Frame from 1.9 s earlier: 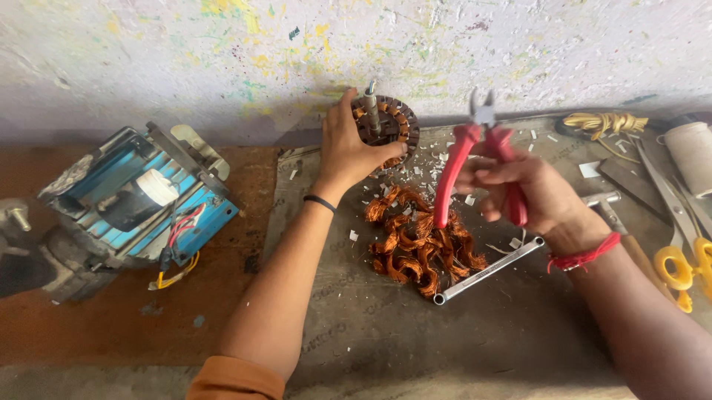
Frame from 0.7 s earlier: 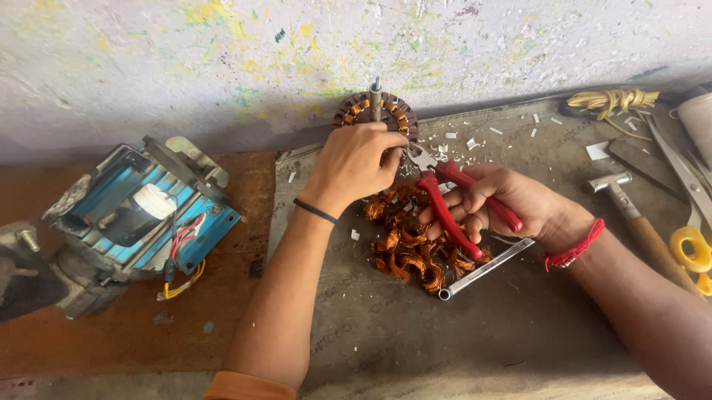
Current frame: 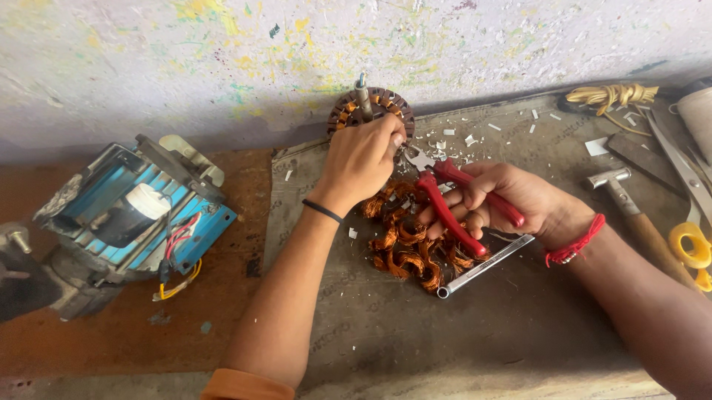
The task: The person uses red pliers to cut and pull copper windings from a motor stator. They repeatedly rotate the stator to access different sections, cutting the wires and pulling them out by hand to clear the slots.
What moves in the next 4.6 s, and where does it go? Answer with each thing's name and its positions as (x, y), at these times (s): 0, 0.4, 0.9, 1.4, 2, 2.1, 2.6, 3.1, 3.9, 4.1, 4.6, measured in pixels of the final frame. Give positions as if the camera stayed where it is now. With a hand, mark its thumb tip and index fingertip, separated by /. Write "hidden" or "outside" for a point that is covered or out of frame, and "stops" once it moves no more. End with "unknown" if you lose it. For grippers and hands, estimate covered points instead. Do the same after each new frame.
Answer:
red-handled cutting pliers: (437, 176) (432, 174) (430, 173) (429, 174) (426, 172) (430, 171) (434, 173) (426, 165) (419, 164) (426, 169) (423, 176)
left hand: (395, 137)/(395, 139) (398, 133)/(397, 132) (383, 149)/(394, 141) (380, 148)/(391, 143) (385, 129)/(387, 132) (384, 143)/(392, 140) (391, 144)/(394, 141) (398, 130)/(396, 127) (396, 122)/(393, 121) (396, 121)/(394, 116) (374, 128)/(386, 116)
right hand: (474, 200)/(430, 185) (464, 199)/(422, 185) (462, 200)/(422, 184) (463, 197)/(421, 185) (464, 196)/(416, 180) (467, 195)/(419, 178) (474, 194)/(424, 178) (460, 188)/(417, 175) (424, 187)/(418, 193) (445, 194)/(414, 182) (454, 204)/(408, 190)

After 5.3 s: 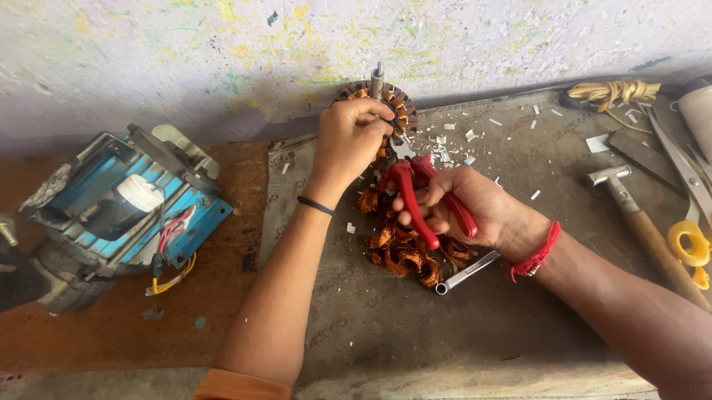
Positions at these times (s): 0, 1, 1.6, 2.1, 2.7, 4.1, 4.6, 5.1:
red-handled cutting pliers: (413, 170) (418, 165) (420, 157) (412, 160) (421, 157) (460, 140) (451, 165) (478, 123)
left hand: (377, 121)/(390, 114) (379, 131)/(391, 120) (386, 124)/(400, 114) (387, 122)/(398, 117) (387, 120)/(397, 116) (390, 189)/(381, 189) (388, 205)/(395, 192) (372, 97)/(348, 103)
right hand: (431, 198)/(398, 189) (430, 185)/(415, 181) (453, 180)/(404, 161) (448, 190)/(395, 175) (454, 178)/(414, 168) (467, 189)/(439, 170) (471, 211)/(447, 201) (491, 170)/(463, 145)

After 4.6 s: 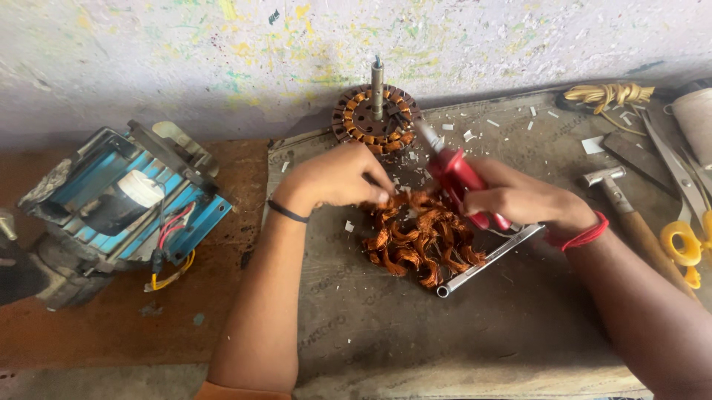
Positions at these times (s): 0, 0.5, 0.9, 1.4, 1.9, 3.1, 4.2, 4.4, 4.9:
red-handled cutting pliers: (448, 164) (475, 123) (465, 145) (456, 154) (457, 156) (443, 155) (443, 145) (447, 154) (452, 126)
left hand: (386, 203)/(393, 191) (371, 97)/(347, 102) (385, 99)/(346, 77) (389, 98)/(345, 79) (395, 103)/(350, 75) (391, 101)/(347, 93) (381, 108)/(354, 96) (380, 107)/(355, 93) (376, 101)/(361, 95)
right hand: (468, 210)/(444, 200) (488, 170)/(460, 145) (495, 165)/(467, 134) (481, 174)/(466, 142) (483, 182)/(473, 160) (464, 160)/(449, 144) (464, 167)/(448, 161) (471, 176)/(451, 167) (462, 144)/(439, 109)

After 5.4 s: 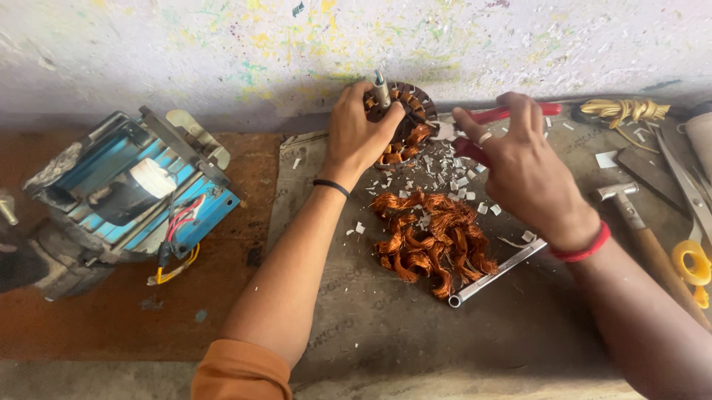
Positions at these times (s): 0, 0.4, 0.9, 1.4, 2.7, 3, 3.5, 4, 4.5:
red-handled cutting pliers: (467, 136) (468, 144) (491, 204) (500, 168) (462, 166) (470, 163) (467, 161) (462, 162) (486, 143)
small copper winding bundle: (419, 134) (441, 116) (443, 201) hidden hidden hidden hidden hidden hidden
left hand: (396, 107)/(376, 94) (400, 112)/(375, 84) (400, 108)/(376, 89) (406, 105)/(377, 84) (415, 112)/(366, 97) (413, 111)/(368, 94) (413, 111)/(369, 93) (411, 110)/(375, 94) (407, 107)/(371, 93)
right hand: (481, 145)/(456, 117) (494, 159)/(474, 159) (501, 214)/(466, 188) (514, 184)/(477, 156) (478, 173)/(474, 172) (489, 178)/(466, 175) (483, 172)/(467, 172) (479, 170)/(465, 173) (513, 169)/(473, 131)

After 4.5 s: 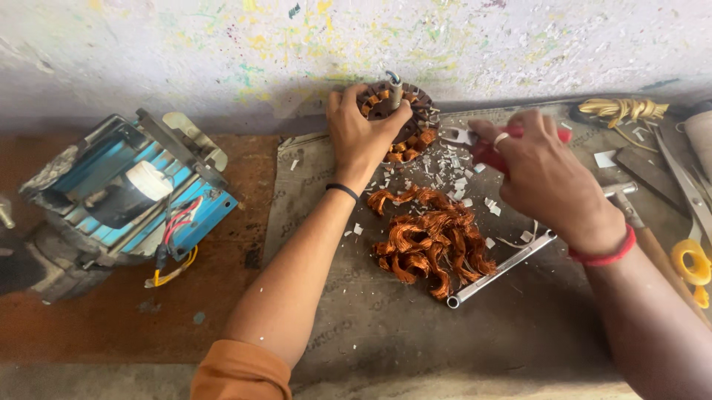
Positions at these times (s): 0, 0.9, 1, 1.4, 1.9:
red-handled cutting pliers: (485, 143) (498, 143) (491, 163) (492, 200) (526, 163)
small copper winding bundle: (424, 139) (459, 125) (449, 157) (436, 202) hidden
right hand: (512, 169)/(471, 130) (512, 157)/(476, 135) (509, 174)/(467, 150) (507, 198)/(466, 178) (562, 181)/(554, 170)

